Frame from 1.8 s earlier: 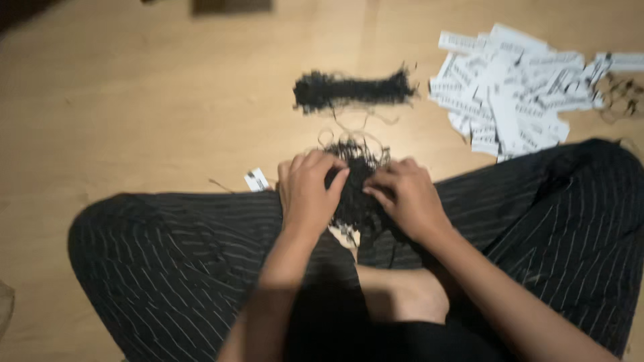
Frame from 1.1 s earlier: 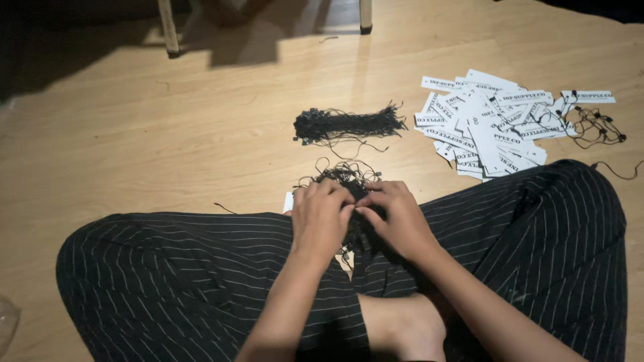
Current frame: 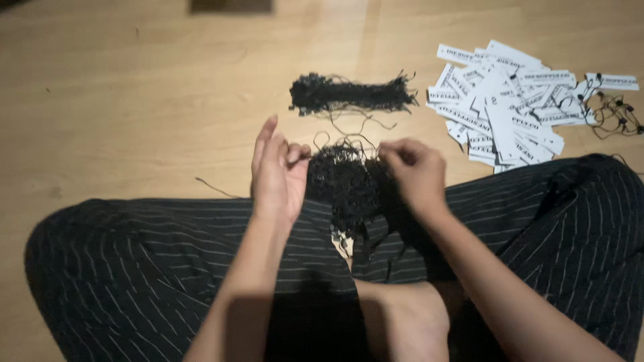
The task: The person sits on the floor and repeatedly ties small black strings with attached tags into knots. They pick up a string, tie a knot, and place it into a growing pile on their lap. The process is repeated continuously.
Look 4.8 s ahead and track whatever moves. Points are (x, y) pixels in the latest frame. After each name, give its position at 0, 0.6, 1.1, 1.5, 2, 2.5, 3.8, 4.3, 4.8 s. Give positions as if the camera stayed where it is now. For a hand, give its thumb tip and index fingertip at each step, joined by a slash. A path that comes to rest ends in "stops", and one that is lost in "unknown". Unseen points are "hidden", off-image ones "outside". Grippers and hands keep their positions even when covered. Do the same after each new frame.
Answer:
black tag string: hidden (364, 131) (406, 145) (396, 152) (358, 151) (307, 165) hidden hidden hidden
left hand: (281, 138)/(276, 119) (323, 132)/(330, 135) (244, 120)/(226, 91) (394, 141)/(396, 110) (349, 141)/(339, 121) (319, 161)/(290, 133) (379, 204)/(386, 192) (360, 180)/(361, 159) (367, 186)/(366, 180)
right hand: (382, 154)/(381, 147) (364, 127)/(358, 111) (412, 138)/(411, 133) (392, 136)/(389, 127) (363, 161)/(362, 145) (393, 189)/(389, 170) (380, 168)/(382, 176) (389, 188)/(391, 183) (428, 142)/(425, 151)

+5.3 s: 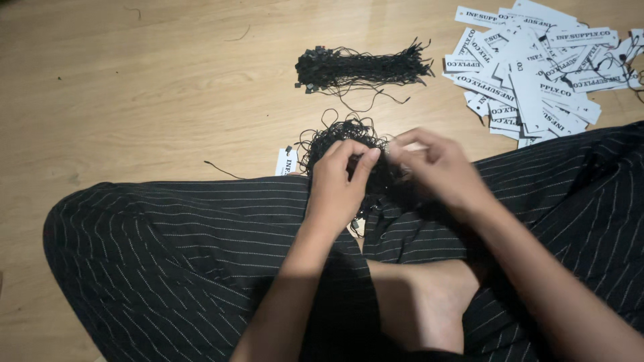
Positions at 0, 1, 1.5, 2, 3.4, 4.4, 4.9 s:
black tag string: hidden hidden hidden (386, 136) (335, 150) (269, 140) (304, 132)
left hand: (376, 152)/(370, 158) (369, 146)/(373, 157) (368, 144)/(377, 157) (344, 132)/(352, 144) (322, 132)/(316, 102) (256, 141)/(255, 120) (297, 130)/(306, 110)
right hand: (394, 152)/(391, 146) (376, 168)/(380, 153) (370, 179)/(373, 162) (396, 142)/(394, 137) (346, 153)/(336, 132) (381, 181)/(381, 171) (384, 179)/(385, 162)

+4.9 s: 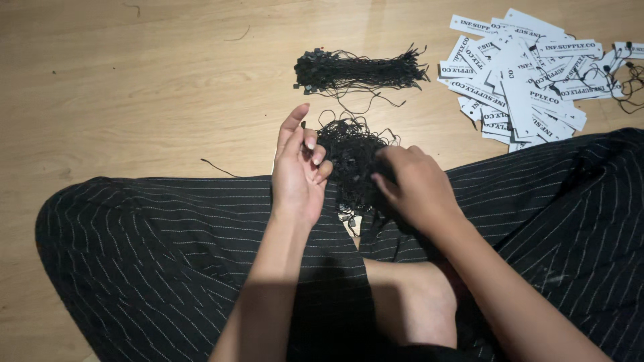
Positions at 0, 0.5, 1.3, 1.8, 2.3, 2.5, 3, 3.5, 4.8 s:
left hand: (297, 129)/(307, 109) (296, 129)/(304, 109) (322, 125)/(324, 106) (369, 146)/(372, 144) (364, 147)/(367, 146) (353, 137)/(355, 134) (356, 139)/(354, 139) (350, 139)/(349, 139) (323, 135)/(322, 132)
right hand: (381, 180)/(382, 163) (386, 182)/(389, 174) (390, 132)/(397, 135) (409, 76)/(409, 67) (421, 109)/(448, 66) (352, 164)/(359, 149) (370, 161)/(365, 146) (370, 157)/(363, 149) (401, 127)/(397, 119)

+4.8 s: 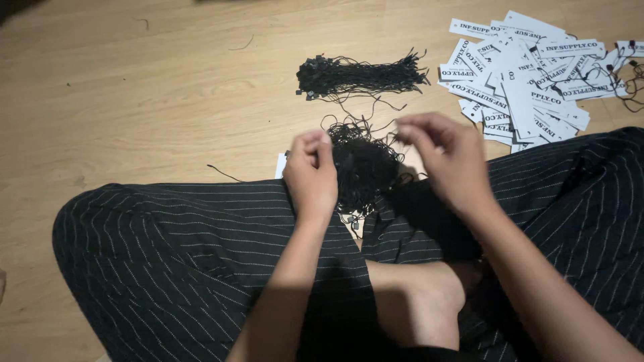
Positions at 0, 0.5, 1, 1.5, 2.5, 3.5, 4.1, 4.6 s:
tangled pile of black strings: (360, 166) (354, 162) (358, 167) (333, 164) (347, 164) (348, 165) (336, 164) (331, 159)
black tag string: hidden (369, 140) (494, 14) (346, 128) hidden hidden hidden hidden
black tag string: hidden hidden hidden hidden hidden (376, 133) (357, 137) (355, 121)
left hand: (323, 139)/(323, 137) (364, 145)/(368, 142) (346, 133)/(343, 117) (346, 132)/(369, 131) (372, 138)/(368, 125) (370, 151)/(370, 146) (366, 142)/(376, 129) (354, 137)/(356, 113)
right hand: (398, 130)/(394, 122) (372, 144)/(363, 134) outside (351, 132)/(342, 128) (388, 162)/(381, 151) (403, 134)/(385, 133) (357, 139)/(358, 134) (359, 122)/(358, 120)

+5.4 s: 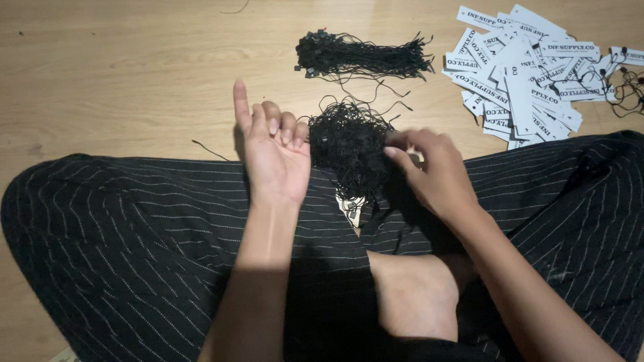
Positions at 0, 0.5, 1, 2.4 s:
tangled pile of black strings: (350, 146) (350, 146) (350, 146) (380, 153)
left hand: (251, 106)/(241, 79) (305, 103)/(296, 69) (259, 117)/(252, 93) (396, 133)/(397, 127)
right hand: (382, 151)/(385, 143) (317, 146)/(331, 147) (349, 167)/(350, 187) (394, 133)/(387, 135)

